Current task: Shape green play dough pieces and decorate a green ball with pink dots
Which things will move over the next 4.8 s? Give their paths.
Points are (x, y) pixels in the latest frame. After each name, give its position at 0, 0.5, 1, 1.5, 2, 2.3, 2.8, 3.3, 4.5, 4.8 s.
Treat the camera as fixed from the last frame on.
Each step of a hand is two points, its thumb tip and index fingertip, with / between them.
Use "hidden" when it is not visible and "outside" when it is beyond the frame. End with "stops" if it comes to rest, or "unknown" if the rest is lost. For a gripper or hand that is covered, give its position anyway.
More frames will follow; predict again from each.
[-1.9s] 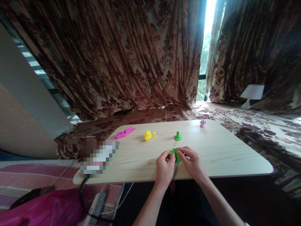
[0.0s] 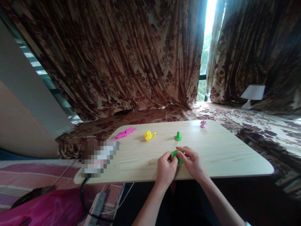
left hand: (176, 156)/(179, 158) (176, 155)/(178, 154) (175, 154)/(177, 154) (176, 155)/(179, 155) (175, 154)/(176, 152) (175, 154)/(177, 154) (176, 155)/(178, 155) (177, 156)/(179, 155) (175, 155)/(176, 154) (175, 154)/(176, 153)
right hand: (179, 152)/(175, 149) (179, 151)/(176, 146) (180, 152)/(176, 152) (179, 153)/(175, 150) (179, 152)/(177, 151) (178, 153)/(177, 154) (180, 152)/(175, 150) (180, 151)/(177, 152) (181, 151)/(180, 154) (180, 151)/(179, 154)

